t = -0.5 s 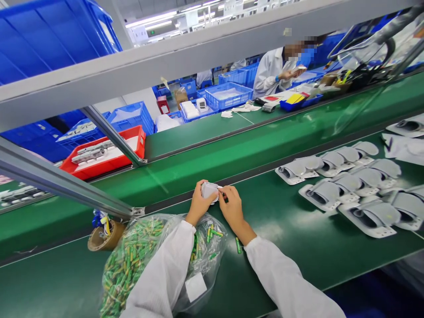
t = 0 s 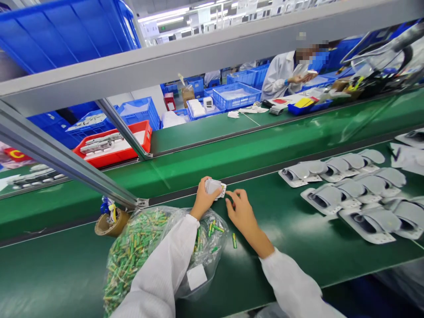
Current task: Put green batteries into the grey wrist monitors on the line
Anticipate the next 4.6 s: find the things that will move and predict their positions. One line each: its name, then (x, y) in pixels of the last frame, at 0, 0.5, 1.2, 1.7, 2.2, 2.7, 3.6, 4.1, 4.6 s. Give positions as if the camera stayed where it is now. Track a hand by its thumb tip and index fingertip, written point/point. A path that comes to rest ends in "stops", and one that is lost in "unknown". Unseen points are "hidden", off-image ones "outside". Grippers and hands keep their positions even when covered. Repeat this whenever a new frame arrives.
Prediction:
grey wrist monitor with cuff: (215, 187) (214, 186) (214, 187) (215, 185) (226, 179) (222, 186) (219, 187) (220, 186) (217, 190)
green battery: (234, 240) (231, 212) (224, 189) (226, 187) hidden hidden hidden hidden hidden
right hand: (229, 200)/(225, 194) (232, 216)/(226, 206) (219, 196)/(214, 194) (221, 194)/(217, 189) (220, 186)/(224, 176) (225, 192)/(228, 180) (228, 195)/(231, 189) (228, 194)/(229, 188) (222, 193)/(223, 188)

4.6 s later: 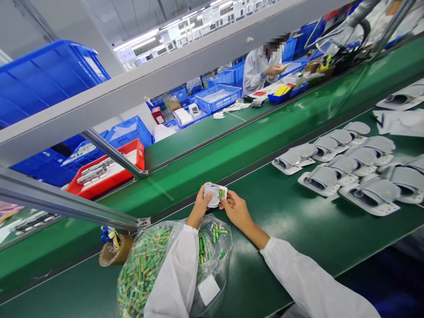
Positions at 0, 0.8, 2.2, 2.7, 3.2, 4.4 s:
grey wrist monitor with cuff: (215, 194) (224, 196) (178, 215) (196, 200) (224, 187) (197, 191)
left hand: (211, 191)/(212, 184) (211, 193)/(214, 184) (169, 221)/(170, 228) (188, 229)/(179, 219) (192, 223)/(186, 208) (202, 230)/(195, 186)
right hand: (219, 197)/(220, 192) (230, 192)/(221, 194) unknown

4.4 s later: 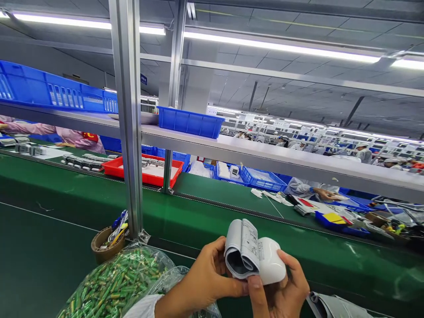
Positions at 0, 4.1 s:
grey wrist monitor with cuff: (253, 254) (216, 245)
left hand: (262, 301)/(251, 248) (206, 230)/(213, 229)
right hand: (249, 268)/(275, 246) (207, 241)/(215, 234)

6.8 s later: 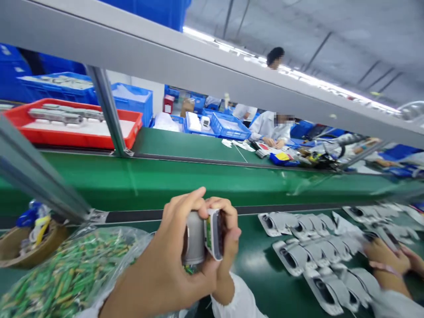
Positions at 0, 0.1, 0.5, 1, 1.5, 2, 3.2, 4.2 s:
grey wrist monitor with cuff: (202, 236) (205, 235) (203, 231) (215, 222) (214, 228) (207, 235) (204, 220) (194, 236)
green battery: hidden hidden hidden (212, 229) (209, 244) (187, 243) (201, 228) (190, 213)
left hand: (205, 251)/(205, 190) (204, 250)/(204, 190) (201, 238)/(201, 189) (215, 235)/(218, 228) (217, 255)/(205, 247) (199, 243)/(192, 248) (211, 233)/(200, 232) (184, 214)/(184, 212)
right hand: (240, 230)/(212, 211) (239, 229)/(211, 210) (238, 224)/(207, 207) (247, 214)/(221, 203) (241, 217)/(211, 208) (238, 215)/(207, 208) (221, 187)/(199, 195) (215, 194)/(188, 203)

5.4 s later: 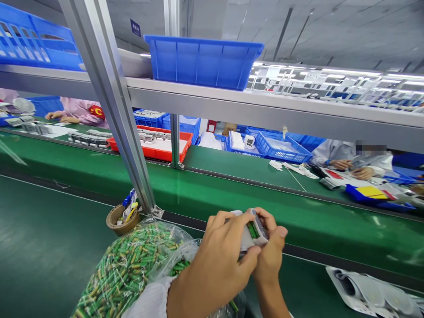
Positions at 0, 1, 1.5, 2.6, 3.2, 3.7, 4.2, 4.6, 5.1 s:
grey wrist monitor with cuff: (250, 230) (252, 244) (253, 251) hidden hidden outside outside outside outside
left hand: (250, 249)/(258, 219) (266, 252)/(259, 274) (255, 268)/(254, 237) unknown

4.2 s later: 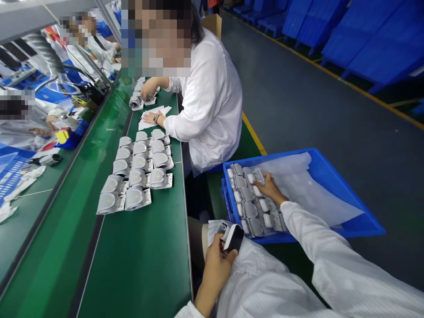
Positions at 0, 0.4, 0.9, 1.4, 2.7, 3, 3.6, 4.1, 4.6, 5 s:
grey wrist monitor with cuff: (231, 239) (228, 237) (228, 237) (226, 237) (220, 235) (221, 236) (221, 227) (254, 169) (251, 165) (254, 164)
left hand: (234, 250)/(228, 238) (232, 250)/(226, 237) (232, 250)/(226, 243) (231, 250)/(225, 245) (227, 246)/(219, 235) (226, 248)/(219, 239) (223, 249)/(216, 228) (216, 246)/(214, 238) (220, 247)/(218, 241) (220, 251)/(220, 244)
right hand: (254, 181)/(263, 175) (252, 187)/(258, 183) (262, 185)/(264, 184) (259, 190)/(261, 187) (265, 197)/(266, 203) (246, 204)/(244, 209) (220, 226)/(222, 210) (253, 178)/(250, 163) (259, 171)/(252, 160) (254, 165)/(256, 160)

